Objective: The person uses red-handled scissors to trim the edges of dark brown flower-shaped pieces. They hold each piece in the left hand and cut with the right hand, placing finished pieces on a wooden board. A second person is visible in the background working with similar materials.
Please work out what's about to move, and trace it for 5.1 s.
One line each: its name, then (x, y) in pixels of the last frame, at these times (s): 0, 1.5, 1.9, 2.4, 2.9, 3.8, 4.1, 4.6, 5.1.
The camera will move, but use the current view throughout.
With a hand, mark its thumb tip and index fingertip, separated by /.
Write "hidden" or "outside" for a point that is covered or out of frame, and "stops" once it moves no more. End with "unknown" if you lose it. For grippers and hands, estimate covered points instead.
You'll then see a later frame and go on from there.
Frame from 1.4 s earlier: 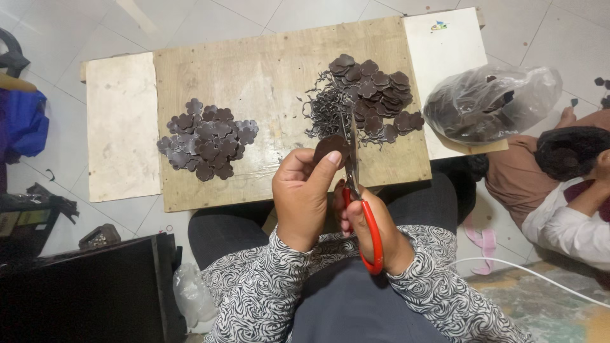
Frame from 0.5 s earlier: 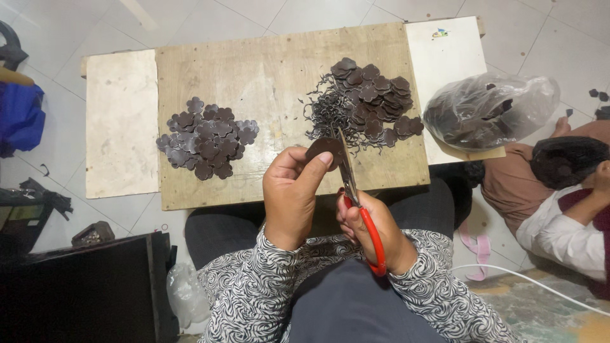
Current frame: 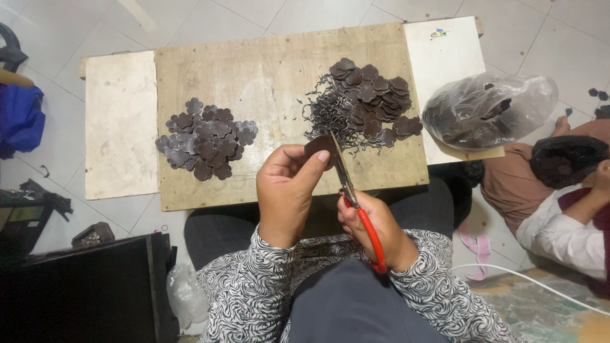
dark brown flower-shaped piece: (321, 152) (328, 156) (327, 156) (331, 157) (333, 163) (331, 163) (331, 164) (331, 167) (327, 167)
left hand: (321, 156)/(318, 154) (328, 161)/(322, 156) (328, 161)/(322, 157) (334, 161)/(333, 158) (335, 168)/(333, 166) (330, 167)/(331, 164) (329, 169)/(331, 167) (331, 171)/(334, 175) (327, 169)/(331, 168)
right hand: (348, 211)/(344, 218) (354, 209)/(342, 217) (352, 208)/(341, 218) (354, 207)/(336, 204) (353, 215)/(334, 207) (359, 215)/(333, 208) (358, 217)/(334, 211) (363, 219)/(333, 211) (358, 222)/(328, 203)

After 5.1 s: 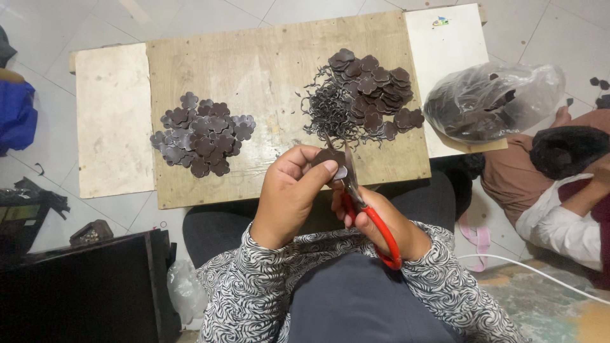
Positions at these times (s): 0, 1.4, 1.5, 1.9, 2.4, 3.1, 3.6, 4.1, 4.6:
red-handled scissors: (357, 199) (357, 199) (359, 200) (360, 200) (359, 197) (359, 191) (359, 191) (358, 192) (364, 181)
dark brown flower-shaped piece: (329, 163) (331, 167) (336, 170) (335, 169) (338, 167) (338, 162) (334, 161) (328, 160) (321, 150)
left hand: (329, 165)/(333, 164) (335, 169)/(336, 167) (340, 171)/(341, 169) (336, 169)/(338, 168) (336, 165)/(339, 165) (335, 161)/(338, 163) (330, 160)/(333, 161) (325, 156)/(327, 159) (324, 155)/(325, 152)
right hand: (362, 219)/(330, 199) (363, 219)/(339, 210) (367, 218)/(336, 211) (367, 216)/(338, 211) (363, 214)/(341, 208) (353, 201)/(342, 205) (354, 201)/(347, 209) (355, 203)/(351, 214) (365, 187)/(354, 205)

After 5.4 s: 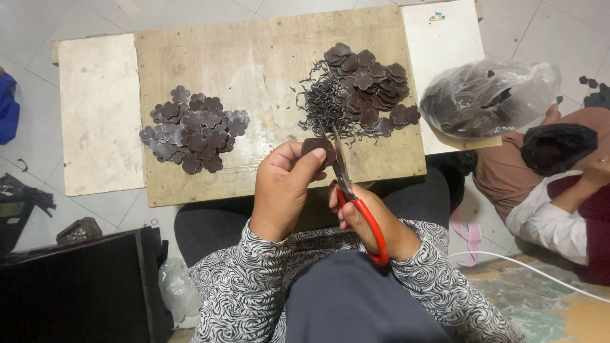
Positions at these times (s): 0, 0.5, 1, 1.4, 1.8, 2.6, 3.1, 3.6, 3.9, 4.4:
left hand: (318, 152)/(322, 156) (320, 151)/(323, 157) (326, 152)/(332, 152) (325, 156)/(329, 158) (322, 156)/(325, 159) (318, 157)/(316, 167) (319, 156)/(320, 163) (318, 155)/(320, 159) (322, 158)/(321, 164) (316, 155)/(316, 153)

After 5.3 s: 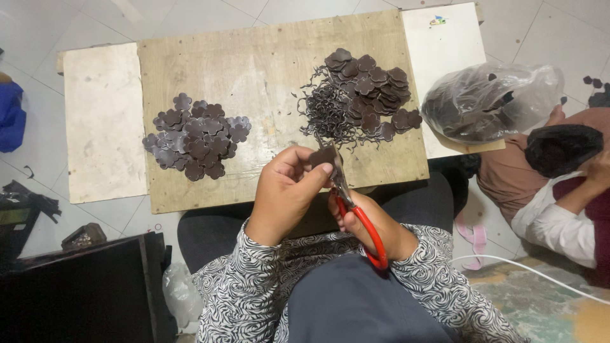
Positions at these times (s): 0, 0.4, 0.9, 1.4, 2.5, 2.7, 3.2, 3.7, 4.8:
dark brown flower-shaped piece: (324, 160) (323, 161) (320, 160) (324, 165) (319, 167) (324, 173) (323, 171) (324, 169) (316, 158)
left hand: (327, 166)/(326, 164) (324, 167)/(326, 165) (323, 168)/(325, 166) (327, 169)/(330, 171) (323, 169)/(326, 172) (328, 172)/(330, 178) (325, 171)/(327, 180) (327, 165)/(329, 169) (316, 159)/(322, 160)
right hand: (348, 217)/(333, 216) (350, 222)/(332, 218) (346, 214)/(334, 216) (352, 215)/(334, 216) (348, 220)/(333, 219) (348, 212)/(333, 216) (350, 211)/(331, 210) (346, 205)/(338, 214) (347, 201)/(340, 211)

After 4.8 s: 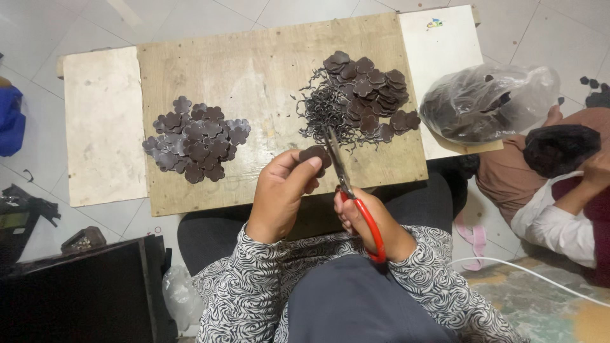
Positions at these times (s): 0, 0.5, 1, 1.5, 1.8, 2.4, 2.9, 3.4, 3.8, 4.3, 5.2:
dark brown flower-shaped piece: (315, 160) (319, 166) (317, 163) (317, 163) (319, 162) (328, 156) (326, 160) (321, 158) stops
left hand: (315, 160)/(321, 162) (319, 166)/(322, 168) (318, 163)/(323, 166) (319, 162)/(321, 171) (321, 162)/(322, 170) (332, 160)/(337, 165) (327, 165)/(332, 168) (321, 164)/(325, 167) (322, 170)/(323, 177) (315, 166)/(316, 171) (319, 170)/(319, 177)
right hand: (346, 202)/(339, 212) (347, 216)/(337, 217) (346, 215)/(337, 216) (346, 213)/(340, 218) (348, 212)/(342, 219) (356, 205)/(347, 216) (356, 212)/(347, 218) (353, 216)/(349, 222) (353, 224)/(345, 223) (347, 221)/(345, 223) (346, 221)/(340, 223)

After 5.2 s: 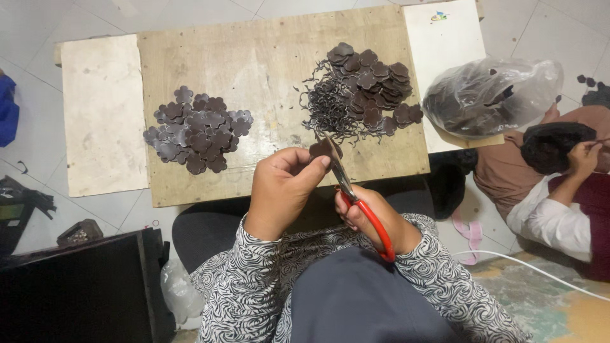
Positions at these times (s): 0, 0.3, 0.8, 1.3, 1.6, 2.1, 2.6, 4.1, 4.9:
dark brown flower-shaped piece: (325, 153) (326, 157) (332, 159) (335, 161) (336, 158) (334, 161) stops
left hand: (324, 161)/(323, 168) (321, 162)/(318, 158) (327, 162)/(327, 159) (335, 167)/(335, 164) (335, 163)/(335, 160) (330, 159)/(327, 156) stops
right hand: (351, 211)/(344, 215) (353, 218)/(340, 213) (362, 212)/(336, 209) (361, 206)/(337, 207) (365, 205)/(340, 211) (362, 206)/(335, 209) (354, 201)/(345, 209) (357, 204)/(344, 210) (358, 207)/(344, 211)

